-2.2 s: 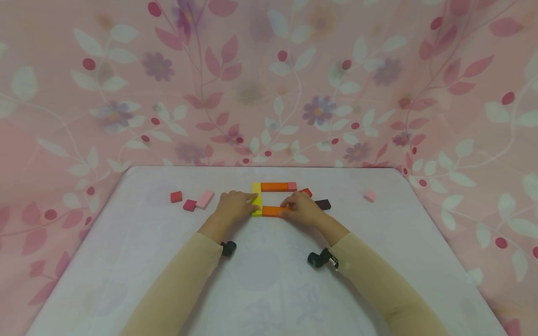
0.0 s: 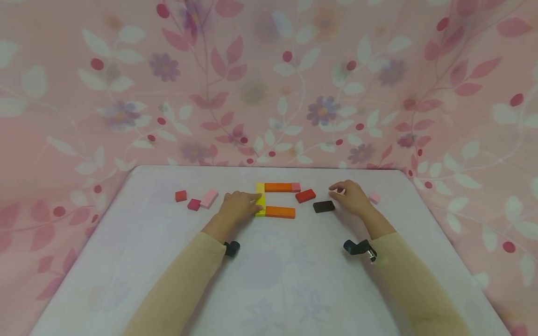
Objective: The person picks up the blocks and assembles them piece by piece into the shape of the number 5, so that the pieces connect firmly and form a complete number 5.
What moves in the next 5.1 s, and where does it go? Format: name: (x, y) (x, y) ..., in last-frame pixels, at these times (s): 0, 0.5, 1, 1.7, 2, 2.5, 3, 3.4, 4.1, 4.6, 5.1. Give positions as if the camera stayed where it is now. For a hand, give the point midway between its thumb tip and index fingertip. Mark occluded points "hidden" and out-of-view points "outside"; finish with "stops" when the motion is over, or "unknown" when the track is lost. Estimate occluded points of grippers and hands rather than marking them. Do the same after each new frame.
small light pink square block: (375, 199) (375, 199) (375, 199) (375, 198) (374, 198) (371, 200) (361, 202) (349, 203) (322, 209) (311, 211) (304, 213)
right hand: (329, 192) (364, 192) (374, 193) (374, 196) (375, 197) (371, 200) (360, 202) (347, 204) (320, 210) (309, 212) (301, 213)

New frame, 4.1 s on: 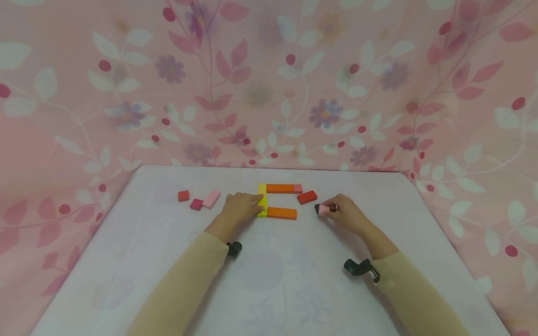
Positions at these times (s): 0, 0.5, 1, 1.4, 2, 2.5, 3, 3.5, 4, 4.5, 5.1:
small light pink square block: (324, 210) (313, 212) (305, 214) stops
right hand: (322, 212) (310, 213) (302, 214) (300, 215) (299, 216) (299, 216) (299, 216) (299, 216) (295, 213) (290, 215) (290, 216)

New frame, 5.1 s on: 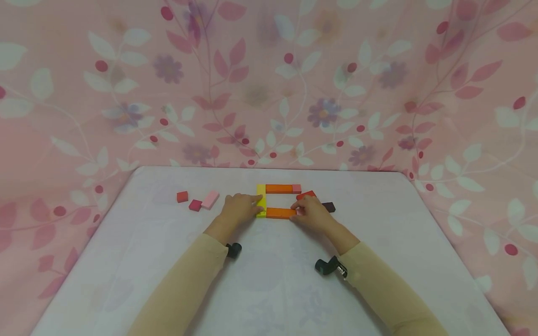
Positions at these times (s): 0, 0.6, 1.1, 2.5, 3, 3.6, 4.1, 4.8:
right hand: (289, 216) (289, 216) (290, 216) (290, 216) (299, 212) stops

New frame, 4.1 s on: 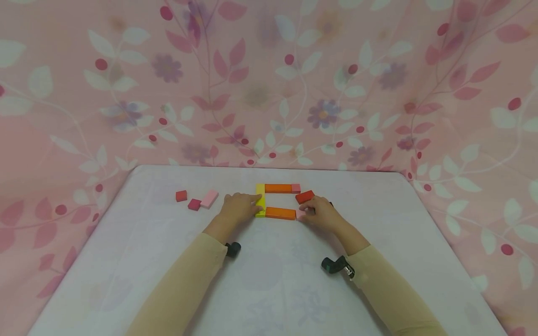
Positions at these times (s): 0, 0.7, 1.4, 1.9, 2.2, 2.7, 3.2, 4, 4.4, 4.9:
black rectangular block: (331, 203) (327, 206) (323, 208) (324, 209) (323, 212) (320, 221) (317, 227) (314, 231) (312, 231) (310, 232)
right hand: (298, 215) (299, 213) (324, 205) (327, 209) (327, 214) (323, 223) (319, 231) (312, 231) (311, 234) (307, 234)

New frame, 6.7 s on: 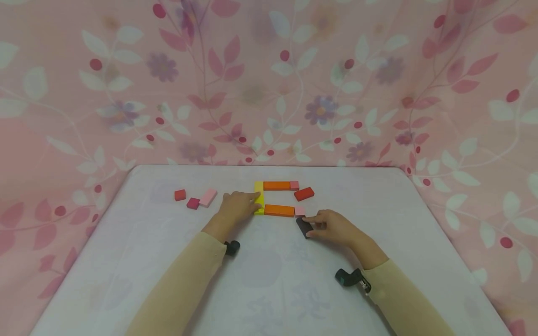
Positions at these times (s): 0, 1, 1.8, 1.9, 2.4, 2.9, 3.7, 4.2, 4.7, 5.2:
right hand: (303, 231) (303, 231) (303, 231) (303, 231) (302, 230) (303, 231) (303, 230) (305, 226) (310, 204) (305, 193)

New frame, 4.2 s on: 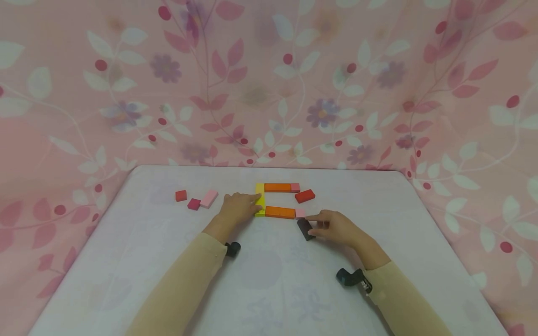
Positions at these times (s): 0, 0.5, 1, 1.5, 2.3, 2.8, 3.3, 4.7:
red rectangular block: (304, 195) (304, 195) (304, 196) (306, 198) (324, 214) (329, 230) (327, 243) (323, 250)
right hand: (306, 228) (311, 206) (306, 195) (306, 198) (325, 217) (331, 234) (329, 246) (320, 253)

